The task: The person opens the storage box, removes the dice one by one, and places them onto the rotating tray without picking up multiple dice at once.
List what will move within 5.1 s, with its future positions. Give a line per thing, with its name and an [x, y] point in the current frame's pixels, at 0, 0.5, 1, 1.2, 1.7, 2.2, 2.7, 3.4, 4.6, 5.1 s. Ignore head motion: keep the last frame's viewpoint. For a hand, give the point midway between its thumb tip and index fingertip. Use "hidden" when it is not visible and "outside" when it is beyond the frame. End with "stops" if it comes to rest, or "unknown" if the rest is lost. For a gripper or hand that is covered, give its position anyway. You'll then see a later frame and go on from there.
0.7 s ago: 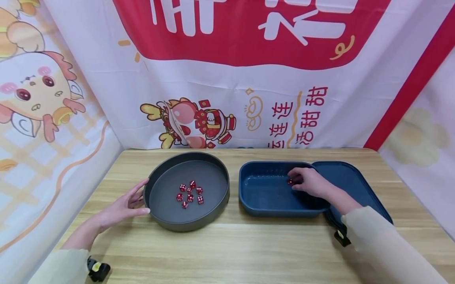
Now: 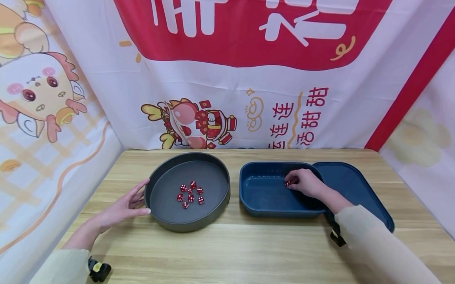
red die with white pips: [288, 183] [283, 179] [264, 172] [250, 174] [213, 186] [203, 188] [205, 189] [207, 197] stops
right hand: [283, 184] [279, 179] [259, 174] [246, 174] [209, 186] [199, 188] [201, 190] [203, 188] [261, 186] [286, 187]

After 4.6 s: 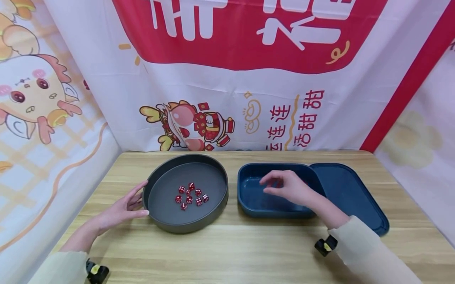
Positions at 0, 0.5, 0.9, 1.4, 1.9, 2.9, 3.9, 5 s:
red die with white pips: [301, 183] [301, 183] [301, 183] [300, 184] [295, 184] [287, 188] [271, 180] [210, 180]
right hand: [258, 187] [283, 188] [288, 185] [288, 184] [286, 183] [282, 188] [267, 181] [206, 181]

